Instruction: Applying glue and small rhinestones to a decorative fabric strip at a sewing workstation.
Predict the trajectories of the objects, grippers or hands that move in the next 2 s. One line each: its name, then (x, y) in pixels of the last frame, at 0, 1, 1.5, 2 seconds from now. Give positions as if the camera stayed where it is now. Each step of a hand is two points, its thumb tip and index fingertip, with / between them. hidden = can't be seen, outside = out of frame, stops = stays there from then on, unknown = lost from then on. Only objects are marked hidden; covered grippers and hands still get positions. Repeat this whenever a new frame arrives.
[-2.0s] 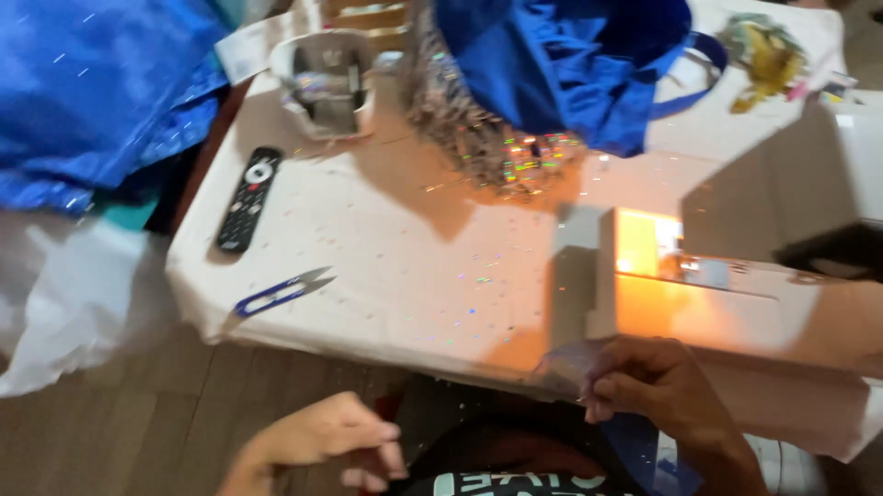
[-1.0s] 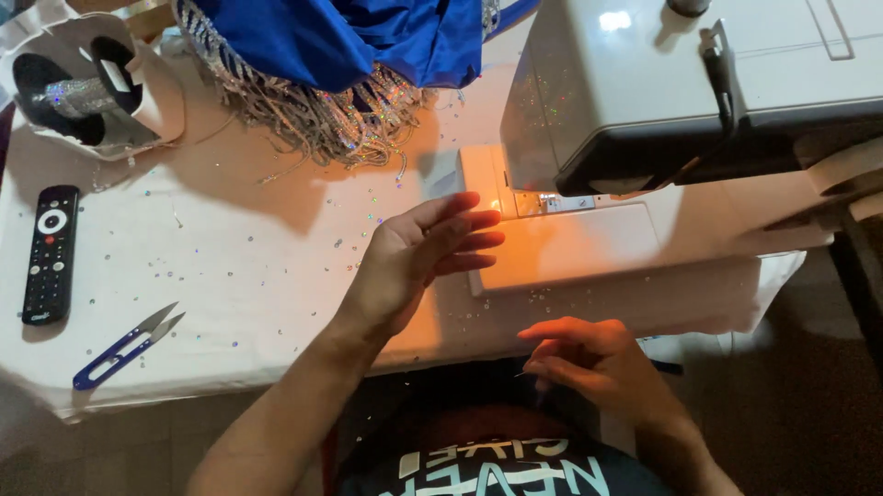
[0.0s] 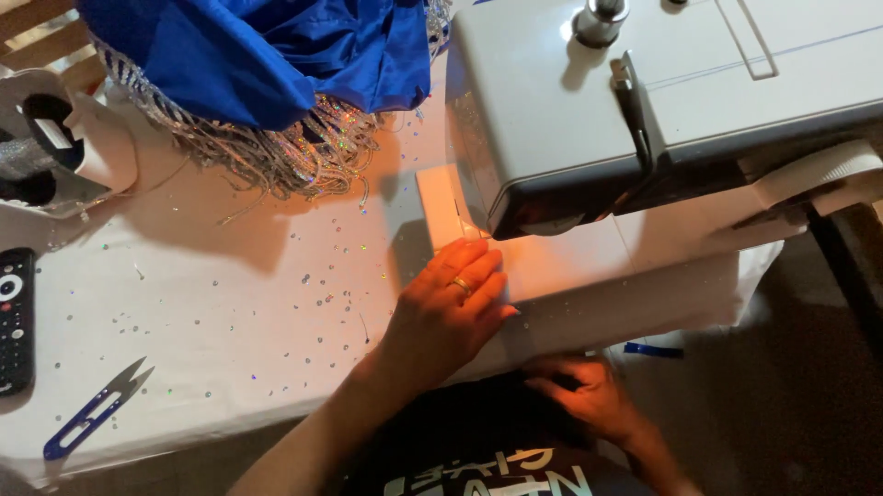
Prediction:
left hand: (513, 302)/(500, 280) (517, 292)/(518, 286) (514, 292)/(517, 285) (467, 351)/(455, 346)
right hand: (533, 388)/(526, 371) (653, 196)/(647, 210) (663, 184)/(667, 209) (668, 214)/(675, 253)

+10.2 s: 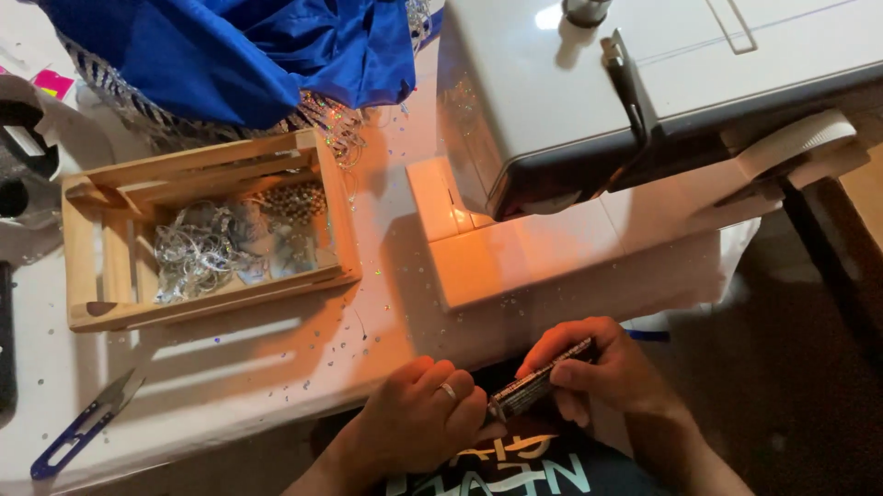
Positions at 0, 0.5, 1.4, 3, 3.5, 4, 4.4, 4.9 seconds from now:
black glue tube: (544, 379) (545, 363) (531, 343) hidden hidden (644, 347) (577, 372) (596, 368)
small black glue cap: hidden (486, 384) (450, 349) (236, 343) stops
white plastic packet with pink sticker: hidden hidden hidden outside (68, 239) (189, 354) (347, 364) (351, 369)
left hand: (505, 427)/(463, 409) (505, 397)/(466, 383) (447, 350)/(452, 346) outside outside (90, 417)/(106, 427) (334, 428)/(320, 399) (372, 399)/(384, 366)
right hand: (553, 371)/(530, 372) (572, 363)/(549, 349) (537, 351)/(529, 332) unknown

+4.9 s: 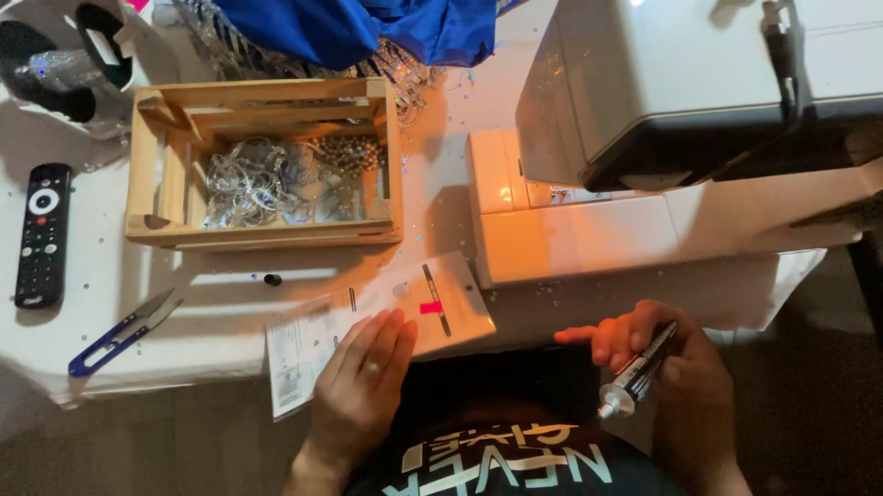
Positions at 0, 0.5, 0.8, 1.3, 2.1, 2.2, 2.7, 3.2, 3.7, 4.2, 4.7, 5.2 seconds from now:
black glue tube: (639, 369) (691, 375) (669, 380) (648, 390) (627, 395) (616, 396) (608, 393) (757, 337) (624, 224) (606, 222) stops
white plastic packet with pink sticker: (379, 328) (469, 279) (471, 282) (469, 286) (467, 283) (464, 285) (464, 282) (460, 282) (453, 279) stops
left hand: (396, 361)/(413, 331) (508, 319)/(521, 299) (528, 312)/(546, 292) (531, 310)/(545, 295) (523, 298)/(534, 287) (513, 309)/(535, 276) (520, 297)/(561, 263) (519, 292)/(553, 264) (521, 289)/(554, 263) (520, 284)/(549, 272) stops
right hand: (645, 358)/(640, 356) (726, 375)/(689, 352) (711, 383)/(671, 361) (687, 397)/(652, 369) (656, 401)/(625, 378) (647, 402)/(621, 378) (634, 399)/(610, 375) (763, 344)/(761, 324) (616, 224)/(628, 229) (615, 222)/(640, 212) (608, 224)/(629, 212) (605, 221)/(622, 209)

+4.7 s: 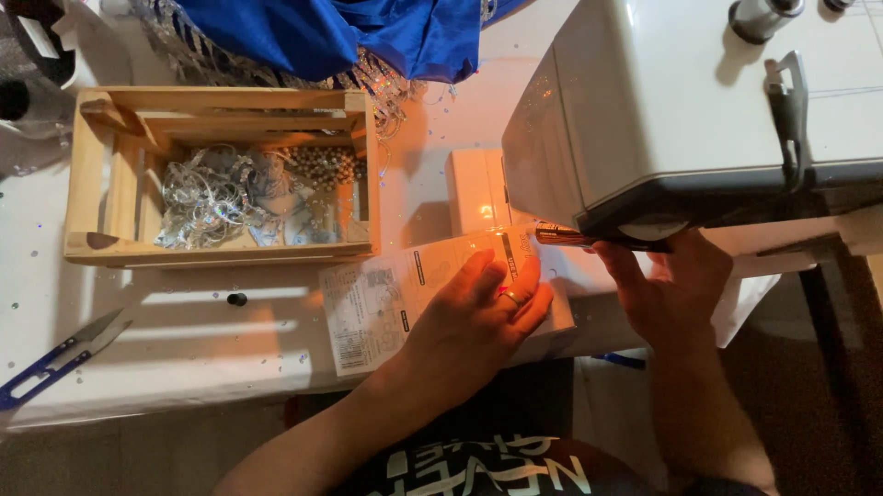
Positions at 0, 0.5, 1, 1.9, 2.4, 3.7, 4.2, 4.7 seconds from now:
black glue tube: (596, 240) (595, 237) (595, 237) (604, 254) (614, 270) (634, 303) (628, 291) (638, 301)
left hand: (517, 303)/(545, 288) (514, 307)/(545, 288) (518, 306)/(544, 291) (516, 301)/(542, 289) (514, 302)/(534, 287) (515, 304)/(528, 294) stops
right hand: (601, 242)/(619, 231) (599, 241)/(614, 229) (601, 242)/(623, 228) (609, 260)/(628, 243) (613, 276)/(629, 255) (628, 307)/(645, 287) (626, 299)/(642, 276) (629, 306)/(646, 282)

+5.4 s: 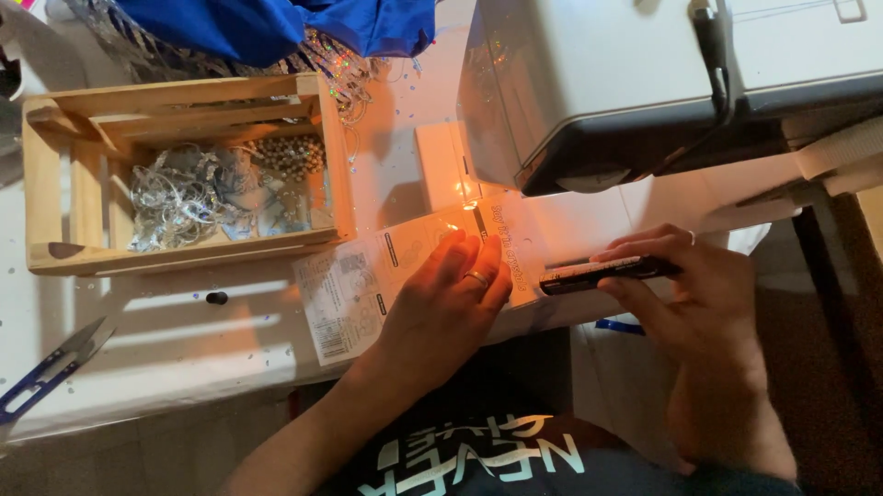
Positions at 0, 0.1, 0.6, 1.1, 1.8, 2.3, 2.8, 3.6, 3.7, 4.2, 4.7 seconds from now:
black glue tube: (607, 274) (609, 276) (606, 272) (608, 283) (662, 292) (660, 289) (677, 264) (583, 232) (579, 228) (585, 232) (569, 206)
left hand: (484, 279)/(499, 268) (484, 279)/(500, 268) (486, 281)/(498, 268) (485, 281)/(499, 269) (482, 284)/(499, 266) (480, 289)/(496, 270) (479, 296)/(496, 277) (465, 313)/(487, 293) stops
right hand: (599, 283)/(610, 259) (601, 283)/(614, 260) (601, 280)/(609, 256) (605, 288)/(610, 266) (685, 281)/(673, 273) (693, 280)/(668, 265) (722, 264)/(699, 247) (585, 234)/(602, 205) (581, 231)/(600, 202) (585, 236)/(601, 206) (574, 215)/(593, 194)

